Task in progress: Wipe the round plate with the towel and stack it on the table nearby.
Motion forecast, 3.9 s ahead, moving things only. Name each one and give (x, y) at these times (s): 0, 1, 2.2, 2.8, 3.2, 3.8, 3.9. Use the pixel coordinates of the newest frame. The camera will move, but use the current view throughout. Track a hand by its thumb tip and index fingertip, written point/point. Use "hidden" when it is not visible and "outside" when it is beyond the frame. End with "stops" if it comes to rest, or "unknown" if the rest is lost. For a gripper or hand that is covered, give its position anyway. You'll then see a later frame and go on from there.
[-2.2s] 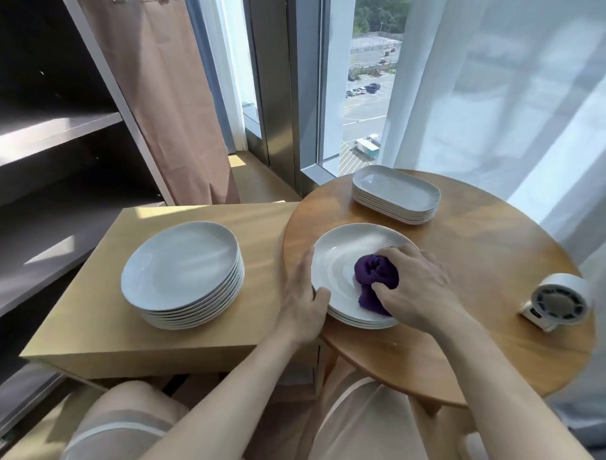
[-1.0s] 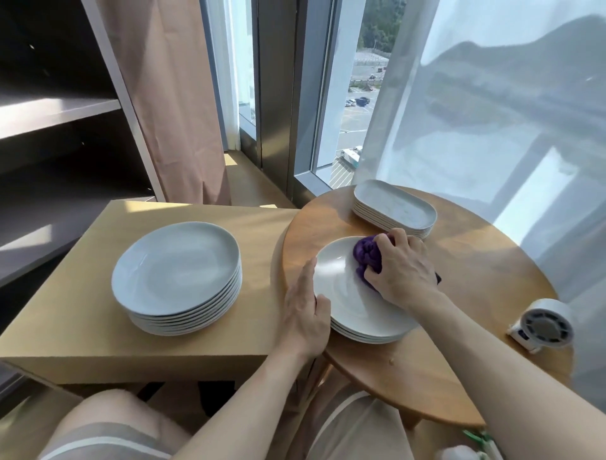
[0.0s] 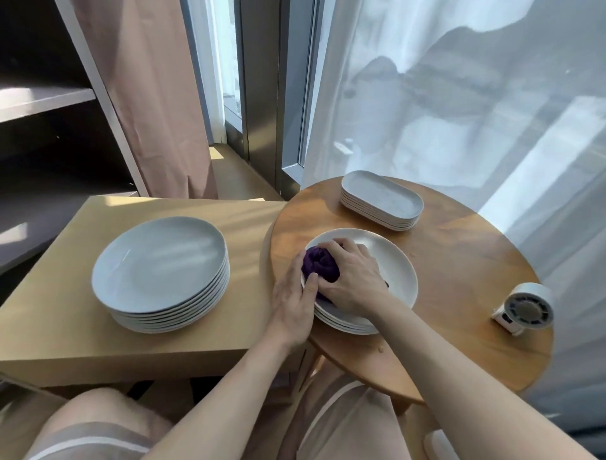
purple towel: (321, 265) (373, 273) (342, 246) (369, 280) (339, 288) (321, 250) (324, 249)
left hand: (314, 271)/(305, 248) (310, 281)/(306, 248) (308, 284)/(303, 250) (313, 283)/(306, 249) (317, 271)/(307, 248) (306, 276)/(305, 247) (306, 276)/(306, 246)
right hand: (312, 276)/(315, 251) (367, 275)/(375, 256) (333, 252)/(351, 236) (360, 283)/(377, 263) (334, 292)/(347, 274) (314, 256)/(331, 236) (317, 253)/(335, 236)

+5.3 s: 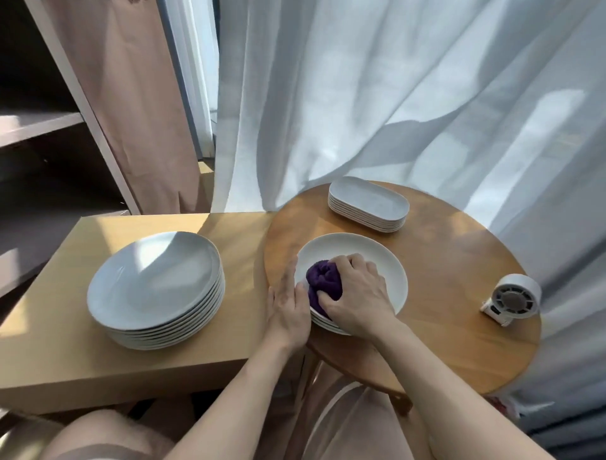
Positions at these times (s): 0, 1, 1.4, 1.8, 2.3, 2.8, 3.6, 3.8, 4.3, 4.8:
purple towel: (324, 283) (352, 265) (375, 255) (375, 253) (376, 251) (429, 224) (412, 239) (400, 244) (356, 259) (334, 264)
round white plate: (350, 280) (350, 280) (352, 280) (350, 278) (356, 277) (370, 264) (353, 263) (342, 270) (337, 276) (344, 278)
left hand: (297, 283)/(298, 255) (305, 281)/(300, 265) (329, 322)/(333, 319) (317, 330)/(323, 325) (324, 317)/(326, 320) (342, 268)/(351, 272) (304, 230)/(316, 231) (289, 243)/(300, 243) (281, 250)/(296, 262) (280, 255)/(287, 273)
right hand: (318, 290)/(329, 266) (348, 265)/(365, 251) (371, 249)/(388, 242) (372, 249)/(389, 242) (373, 246)/(392, 240) (432, 217)/(450, 215) (422, 224)/(427, 229) (403, 226)/(414, 229) (352, 262)/(360, 241) (333, 270)/(331, 244)

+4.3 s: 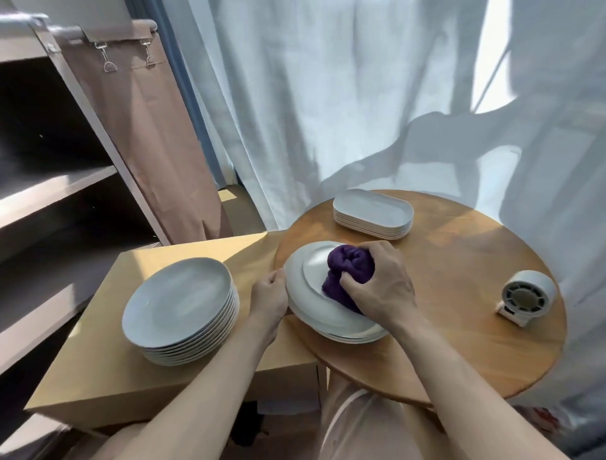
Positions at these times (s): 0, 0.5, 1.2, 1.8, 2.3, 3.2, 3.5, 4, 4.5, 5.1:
purple towel: (348, 271) (328, 278) (300, 251) (380, 282) (326, 307) (316, 263) (347, 257) (344, 292) (370, 299) (405, 287)
round white plate: (337, 288) (343, 290) (340, 295) (343, 289) (343, 288) (347, 298) (345, 293) stops
left hand: (283, 269)/(298, 279) (283, 273)/(289, 290) (299, 262)/(306, 278) (298, 268)/(295, 303) (276, 260)/(307, 267) (303, 273)/(309, 299) (306, 274)/(305, 303) (304, 274)/(300, 300) (304, 274)/(300, 305) (305, 272)/(307, 299)
right hand: (343, 274)/(353, 254) (325, 284)/(325, 259) (296, 233)/(293, 226) (380, 278)/(382, 252) (324, 333)/(329, 272) (307, 253)/(322, 230) (341, 251)/(355, 224) (337, 290)/(342, 258) (366, 302)/(353, 271) (398, 274)/(414, 261)

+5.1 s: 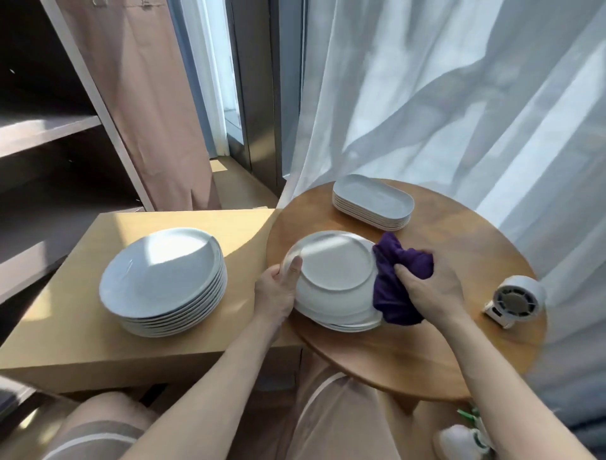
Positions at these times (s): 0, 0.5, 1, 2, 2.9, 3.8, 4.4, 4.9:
purple towel: (399, 279) (360, 290) (365, 291) (355, 292) (378, 284) (365, 281) (312, 283) (323, 255)
round white plate: (336, 277) (333, 275) (322, 270) (196, 256) (163, 268) (157, 268) stops
left hand: (301, 253)/(298, 281) (307, 251)/(296, 272) (311, 256)/(292, 250) (204, 276)/(205, 269) (181, 303)/(181, 295) (308, 288)/(290, 253) (293, 285)/(290, 256) (299, 292)/(293, 257)
right hand: (393, 265)/(410, 254) (354, 287)/(365, 258) (359, 288)/(371, 260) (350, 288)/(360, 260) (373, 276)/(386, 253) (360, 274)/(371, 249) (312, 294)/(314, 271) (313, 263)/(322, 249)

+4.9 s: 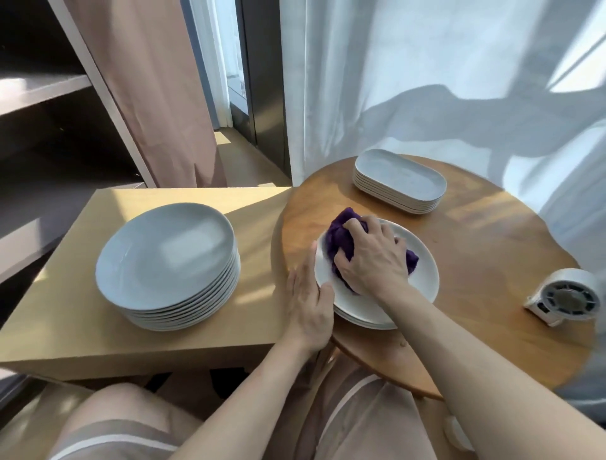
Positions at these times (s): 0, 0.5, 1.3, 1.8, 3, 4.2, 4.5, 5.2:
purple towel: (348, 241) (408, 262) (337, 262) (360, 239) (340, 269) (407, 266) (375, 293) (357, 234)
left hand: (323, 283)/(316, 243) (325, 281)/(318, 243) (325, 267)/(316, 239) (323, 280)/(317, 244) (327, 265)/(317, 238) (322, 276)/(316, 243) stops
right hand: (337, 250)/(347, 234) (396, 273)/(393, 247) (324, 273)/(327, 245) (348, 249)/(357, 218) (330, 279)/(329, 248) (397, 265)/(399, 242) (369, 298)/(363, 269) (348, 243)/(353, 216)

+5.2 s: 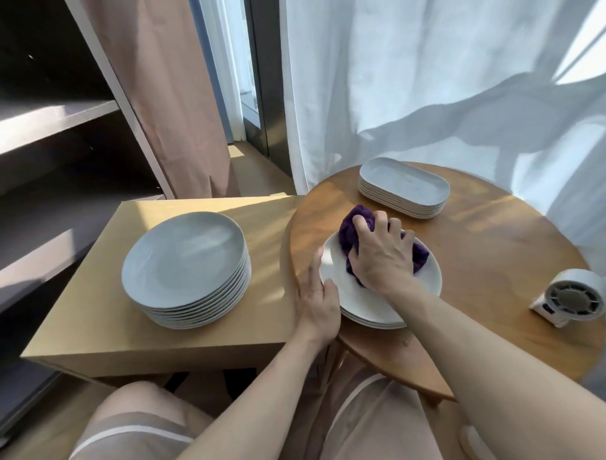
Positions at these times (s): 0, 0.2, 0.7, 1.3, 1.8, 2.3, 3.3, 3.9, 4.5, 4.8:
purple towel: (363, 238) (399, 239) (381, 289) (346, 253) (386, 251) (375, 277) (396, 264) (402, 255) (457, 247) (456, 252)
round white plate: (381, 275) (381, 275) (381, 275) (381, 275) (381, 275) (381, 275) (377, 272) (374, 270) (387, 255) (400, 250)
left hand: (326, 280)/(322, 250) (327, 279)/(323, 250) (327, 278)/(322, 250) (327, 274)/(322, 247) (325, 275)/(322, 247) (326, 276)/(322, 247) (368, 319)/(363, 297) (373, 311)/(369, 296) (382, 272)/(366, 280) (394, 225)/(381, 247)
right hand: (354, 247)/(358, 221) (384, 250)/(385, 224) (372, 294)/(374, 270) (336, 256)/(346, 237) (377, 256)/(387, 238) (369, 289)/(378, 263) (394, 263)/(398, 241) (401, 252)/(408, 230) (465, 231)/(466, 225) (470, 235)/(469, 231)

